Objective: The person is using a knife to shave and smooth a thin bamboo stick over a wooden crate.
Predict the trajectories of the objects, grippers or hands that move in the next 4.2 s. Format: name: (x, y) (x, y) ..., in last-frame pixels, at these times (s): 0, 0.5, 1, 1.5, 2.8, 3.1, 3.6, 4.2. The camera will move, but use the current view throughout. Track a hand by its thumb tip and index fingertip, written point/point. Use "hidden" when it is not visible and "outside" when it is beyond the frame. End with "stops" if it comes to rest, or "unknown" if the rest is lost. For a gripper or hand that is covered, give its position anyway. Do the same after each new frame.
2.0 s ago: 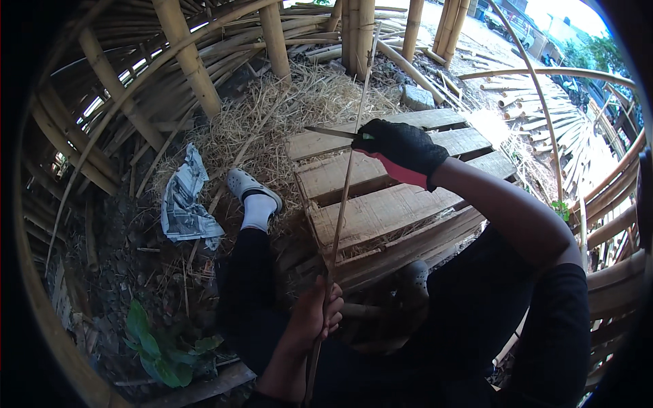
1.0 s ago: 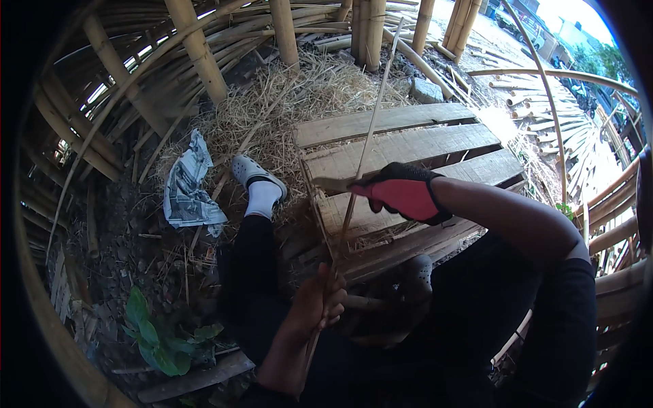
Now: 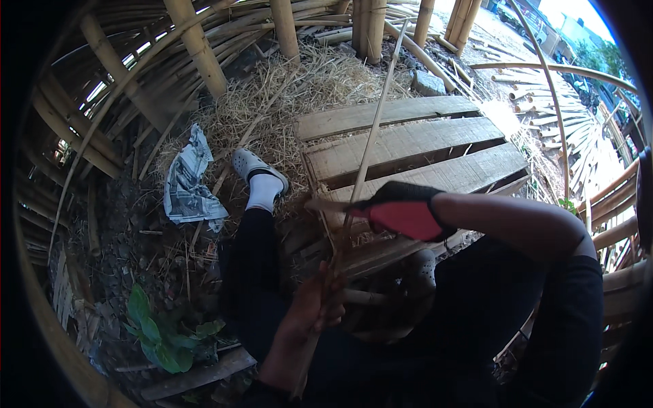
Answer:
thin bamboo stick: (356, 194) (354, 199) (355, 194) (355, 194) (355, 192) (353, 210) (351, 185) (345, 181)
green-handled knife: (341, 207) (354, 171) (346, 209) (343, 218) (342, 223) (330, 197) (359, 144) (345, 112)
right hand: (349, 189)/(373, 214) (360, 171)/(374, 199) (357, 199)/(365, 218) (350, 211)/(365, 224) (353, 211)/(365, 217) (358, 206)/(339, 194) (349, 168)/(353, 136) (368, 140)/(374, 157)

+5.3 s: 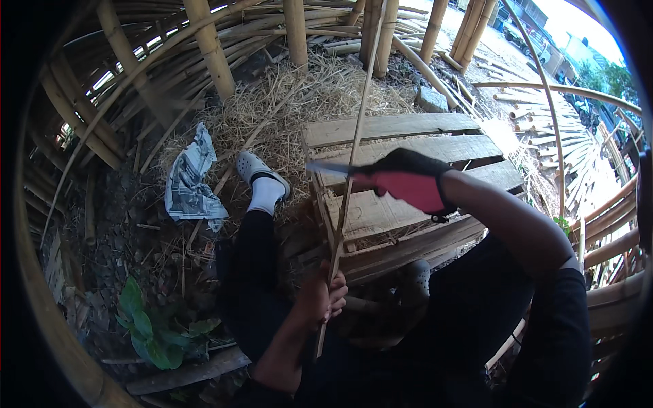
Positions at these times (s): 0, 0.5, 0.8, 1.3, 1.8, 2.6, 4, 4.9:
thin bamboo stick: (348, 188) (350, 175) (344, 174) (346, 187) (350, 187) (346, 180) stops
green-handled knife: (343, 169) (343, 184) (334, 187) (346, 172) (389, 83) (342, 160) (320, 209) (322, 212)
right hand: (361, 175)/(374, 187) (359, 201)/(380, 206) (353, 199)/(363, 211) (354, 178)/(370, 196) (378, 125)/(386, 149) (353, 172)/(381, 192) (348, 208)/(331, 191) (352, 202)/(346, 203)

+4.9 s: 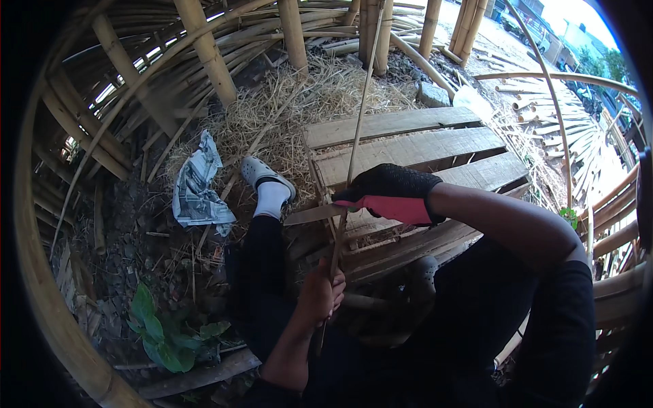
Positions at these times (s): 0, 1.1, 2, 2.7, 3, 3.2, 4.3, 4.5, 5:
thin bamboo stick: (350, 176) (361, 220) (358, 205) (361, 195) (353, 231) (348, 253) (358, 230) (364, 223) (349, 211)
green-handled knife: (324, 212) (339, 145) (331, 258) (332, 246) (330, 242) (337, 250) (353, 206) (344, 197) (323, 179)
left hand: (323, 251)/(332, 283) (343, 283)/(350, 276) (307, 272)/(308, 262) (310, 262)/(308, 257) (322, 265)/(321, 263) (322, 267)/(320, 263) (311, 277)/(343, 289) (332, 291)/(344, 271) (349, 226)/(331, 209)
right hand: (353, 201)/(348, 202) (371, 146)/(366, 154) (362, 255)/(344, 248) (370, 237)/(355, 225) (351, 216)/(337, 207) (373, 227)/(350, 232) (373, 207)/(373, 198) (363, 202)/(361, 195) (345, 188)/(340, 188)

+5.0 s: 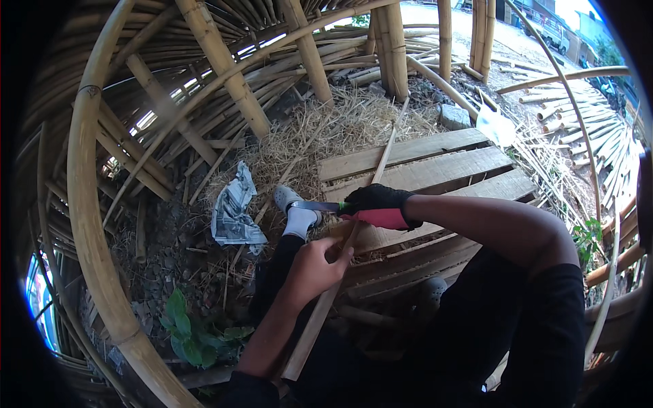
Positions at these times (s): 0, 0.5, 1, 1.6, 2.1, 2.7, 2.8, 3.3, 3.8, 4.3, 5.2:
thin bamboo stick: (352, 235) (361, 225) (357, 235) (354, 231) (350, 230) (347, 231) (346, 231) (348, 231) (346, 234) stops
green-handled knife: (331, 207) (354, 181) (370, 227) (360, 238) (357, 237) (363, 232) (362, 234) (352, 238) (347, 245) (331, 247) (334, 247)
left hand: (349, 247)/(337, 232) (353, 243)/(347, 233) (342, 238)/(338, 240) (345, 233)/(339, 235) (340, 228)/(334, 232) (335, 228)/(335, 233) (334, 228)/(335, 234) (340, 229)/(340, 233) (336, 232)/(331, 233) (342, 237)/(331, 243) (334, 255)/(326, 260)
right hand: (348, 215)/(347, 214) (365, 191)/(370, 193) (386, 226)/(391, 218) (375, 233)/(373, 224) (376, 235)/(369, 227) (402, 226)/(381, 227) (398, 229)/(379, 232) (364, 237)/(358, 234) (356, 246)/(371, 244) (355, 254)/(369, 251) (362, 253)/(372, 251)

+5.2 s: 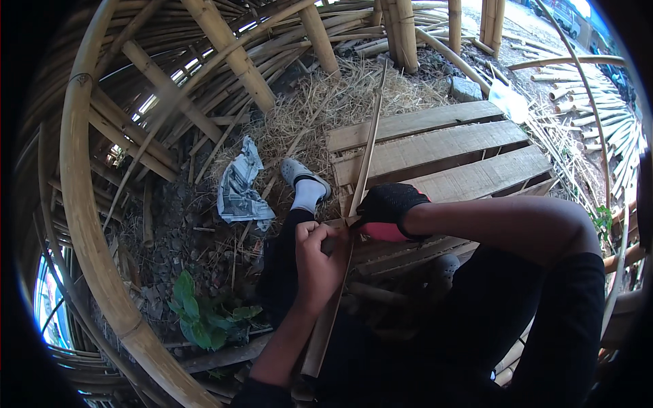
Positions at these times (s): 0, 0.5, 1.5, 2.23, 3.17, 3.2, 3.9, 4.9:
thin bamboo stick: (353, 212) (355, 212) (357, 205) (349, 199) (351, 210) (353, 209) (353, 208) (384, 207)
green-handled knife: (344, 221) (347, 218) (348, 216) (347, 212) (348, 193) (350, 191) (349, 192) hidden
left hand: (344, 230)/(335, 235) (342, 231)/(341, 241) (349, 213)/(345, 214) (340, 216)/(337, 213) (248, 223)/(236, 219) (221, 240)/(202, 235) (345, 233)/(347, 246) (344, 256)/(355, 241)
right hand: (373, 228)/(384, 226) (361, 216)/(381, 215) (355, 227)/(380, 225) (363, 221)/(374, 211) (357, 197)/(371, 194) (357, 197)/(373, 194) (355, 200)/(372, 194) (415, 173)/(409, 160)

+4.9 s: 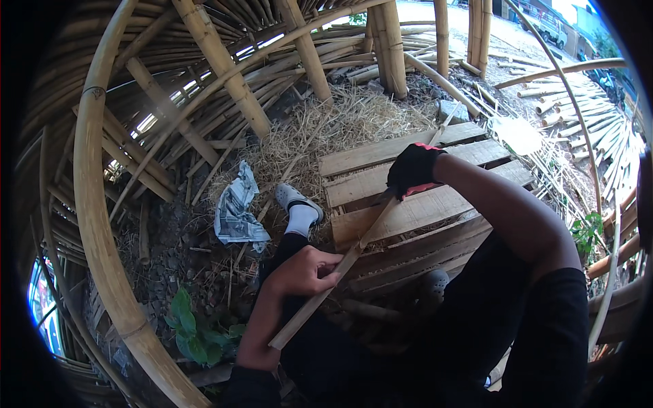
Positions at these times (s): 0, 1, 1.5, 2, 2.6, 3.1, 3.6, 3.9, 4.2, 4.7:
thin bamboo stick: (373, 226) (375, 255) (366, 265) (396, 261) (366, 210) (363, 214) (366, 215) (373, 225) (371, 231) (369, 233)
green-handled knife: hidden (357, 270) (360, 269) (348, 239) (451, 114) (358, 228) (353, 222) (356, 257) (357, 265) (374, 210)
left hand: (337, 272)/(347, 258) (326, 284)/(337, 291) (358, 311)/(342, 303) (346, 331)/(353, 321) (342, 287)/(360, 273) (331, 275)/(346, 292) (336, 273)/(346, 292) (348, 277)/(355, 295) (344, 280)/(353, 299) (343, 283)/(355, 296)
right hand: (403, 194)/(397, 182) (395, 235)/(395, 234) (388, 237)/(389, 238) (386, 237)/(373, 230) (437, 126)/(444, 116) (366, 221)/(371, 210) (369, 226)/(363, 202) (368, 262)/(376, 242) (370, 271)/(381, 257) (385, 218)/(402, 212)

